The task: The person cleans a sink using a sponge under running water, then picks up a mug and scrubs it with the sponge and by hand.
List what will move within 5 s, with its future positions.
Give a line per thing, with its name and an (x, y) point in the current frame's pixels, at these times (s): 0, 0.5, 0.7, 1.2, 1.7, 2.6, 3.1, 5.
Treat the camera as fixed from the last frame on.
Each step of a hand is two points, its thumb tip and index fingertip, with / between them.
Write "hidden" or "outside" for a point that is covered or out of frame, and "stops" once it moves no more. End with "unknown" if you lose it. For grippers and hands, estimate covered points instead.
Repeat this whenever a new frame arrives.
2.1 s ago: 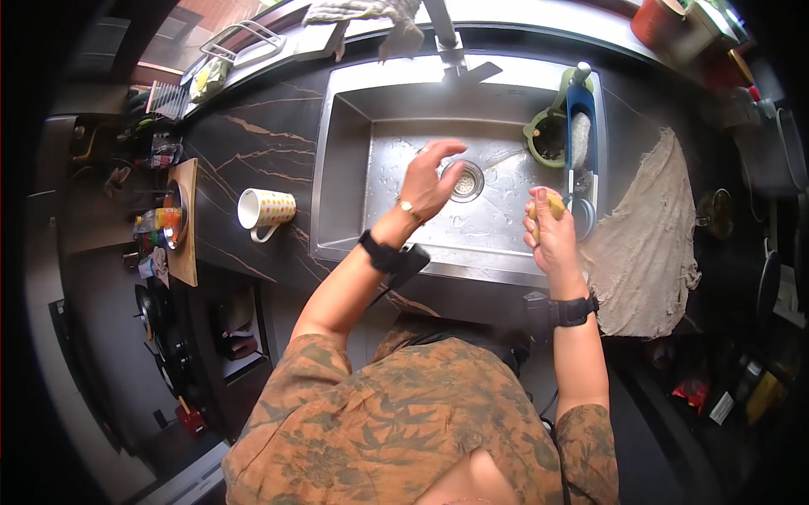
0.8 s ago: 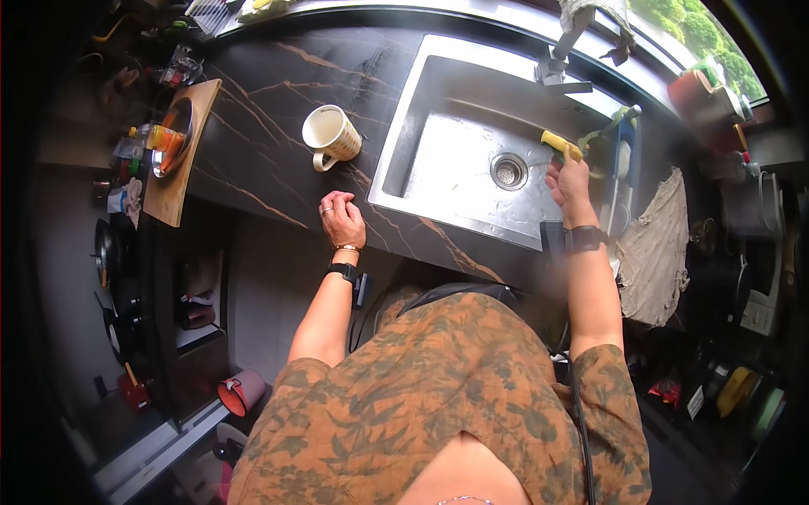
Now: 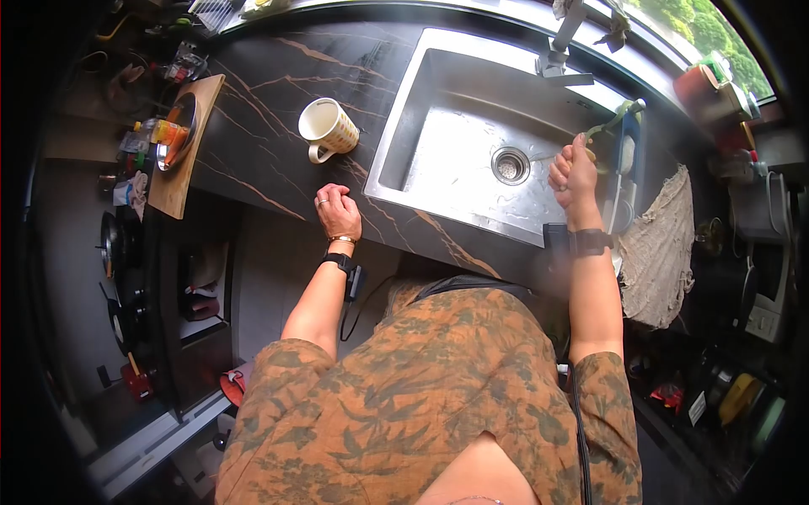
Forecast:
yellow and green sponge: (576, 157) (552, 150) (555, 164) (551, 139) (555, 160) (560, 166) (548, 149) (556, 155)
right hand: (578, 137)/(560, 147) (547, 143)/(539, 147) (562, 136)/(550, 159) (549, 145)/(548, 134) (562, 136)/(554, 143) (569, 138)/(560, 162) (547, 152)/(544, 140) (554, 154)/(549, 148)

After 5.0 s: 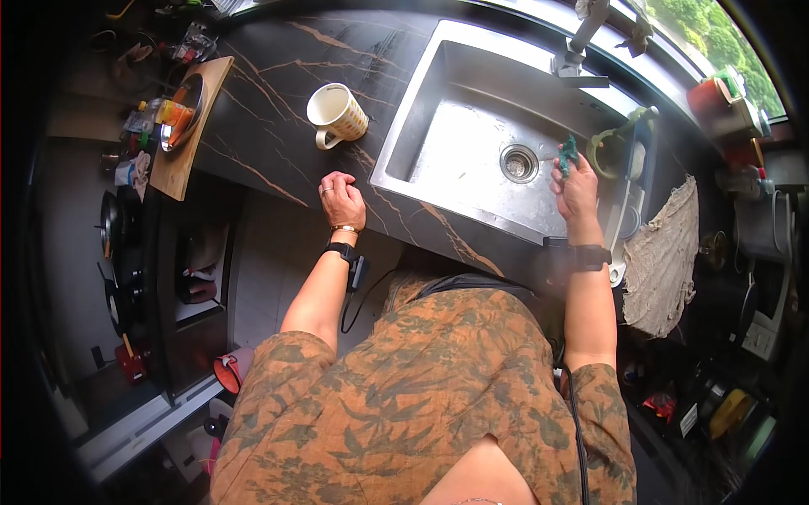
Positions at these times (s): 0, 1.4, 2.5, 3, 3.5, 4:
yellow and green sponge: (568, 155) (564, 165) (569, 162) (573, 171) stops
right hand: (566, 154)/(561, 148) (571, 144)/(564, 146) (572, 151)/(567, 143) (591, 154)/(577, 162) (578, 148)/(568, 156) (594, 143)/(574, 162)

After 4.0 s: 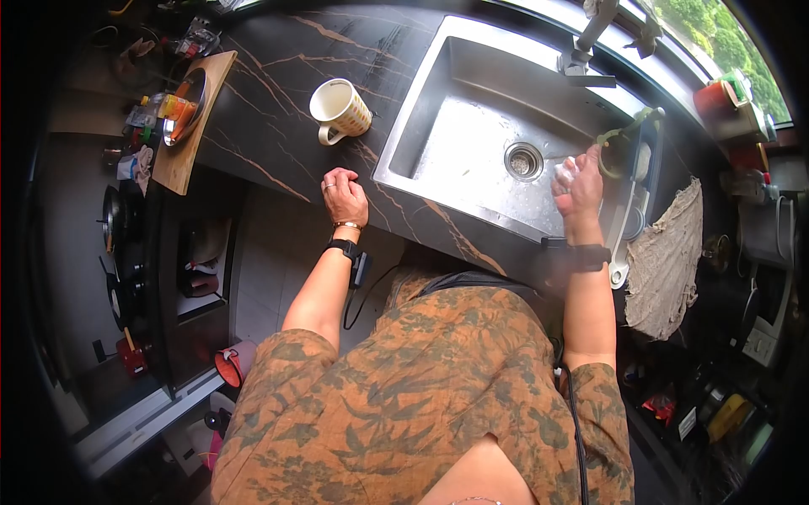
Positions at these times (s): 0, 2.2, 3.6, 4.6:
yellow and green sponge: (573, 173) (577, 173) (559, 156) (570, 148)
right hand: (600, 144)/(580, 162) (597, 144)/(582, 159) (572, 150)/(559, 144) (574, 159)/(573, 143)

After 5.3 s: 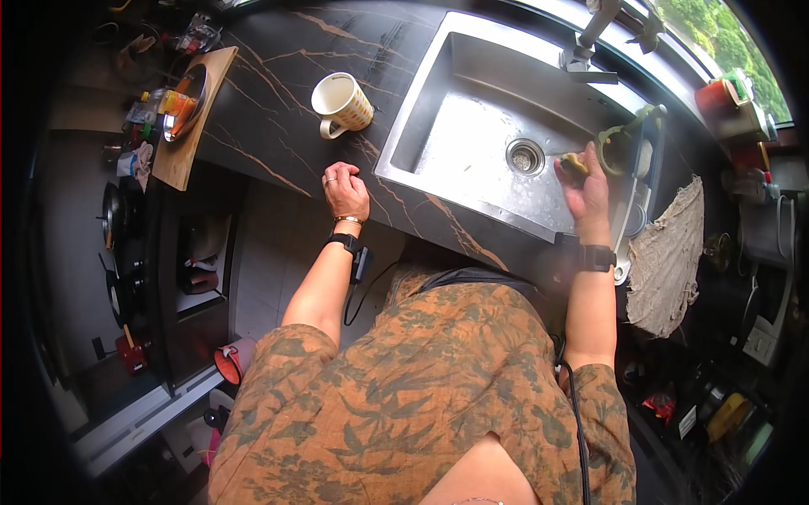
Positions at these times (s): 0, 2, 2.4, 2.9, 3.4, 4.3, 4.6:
yellow and green sponge: (574, 165) (577, 168) (577, 151) (565, 119) (551, 90) (543, 72) (558, 77)
right hand: (593, 148)/(580, 152) (597, 141)/(585, 156) (593, 125)/(581, 138) (610, 93)/(606, 66) (556, 75)/(554, 74) (566, 67)/(543, 61) (562, 73)/(558, 65)

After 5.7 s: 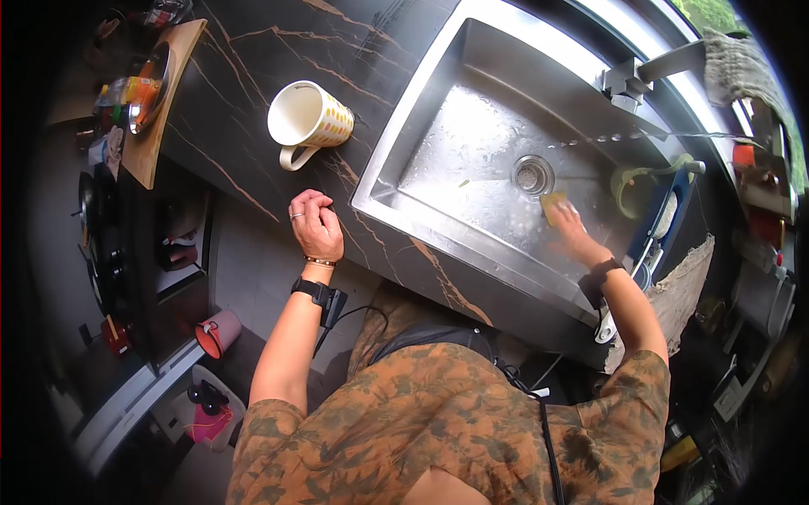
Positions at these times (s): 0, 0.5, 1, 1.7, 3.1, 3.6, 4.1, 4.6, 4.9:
yellow and green sponge: (554, 206) (527, 224) (603, 151) (563, 164) (371, 192) stops
grey-white scouring pad: (666, 215) (666, 215) (666, 215) (666, 215) (505, 133) (421, 186) (493, 85) (467, 88) (451, 200)
left hand: (323, 208)/(328, 202) (322, 208)/(326, 200) (324, 207)/(329, 201) (568, 180)/(559, 171) (380, 209)/(387, 177) (377, 211)/(388, 183) stops
right hand: (553, 241)/(550, 210) (529, 240)/(532, 230) (615, 155)/(611, 131) (628, 184)/(575, 160) (518, 162)/(503, 142) (448, 212)/(422, 198) (487, 101)/(486, 80) (460, 115)/(462, 92) (472, 220)/(455, 210)

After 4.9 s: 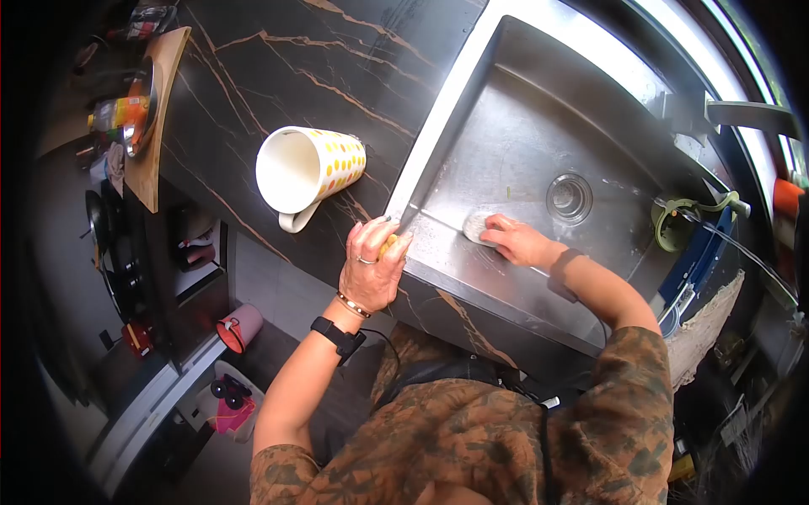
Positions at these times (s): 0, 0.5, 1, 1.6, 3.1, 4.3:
grey-white scouring pad: (480, 227) (436, 205) (443, 184) (608, 158) (654, 165) (528, 112)
right hand: (502, 250)/(485, 240) (460, 229)/(431, 214) (457, 202)/(438, 196) (592, 176)/(599, 157) (662, 167)/(667, 161) (533, 118)/(538, 111)

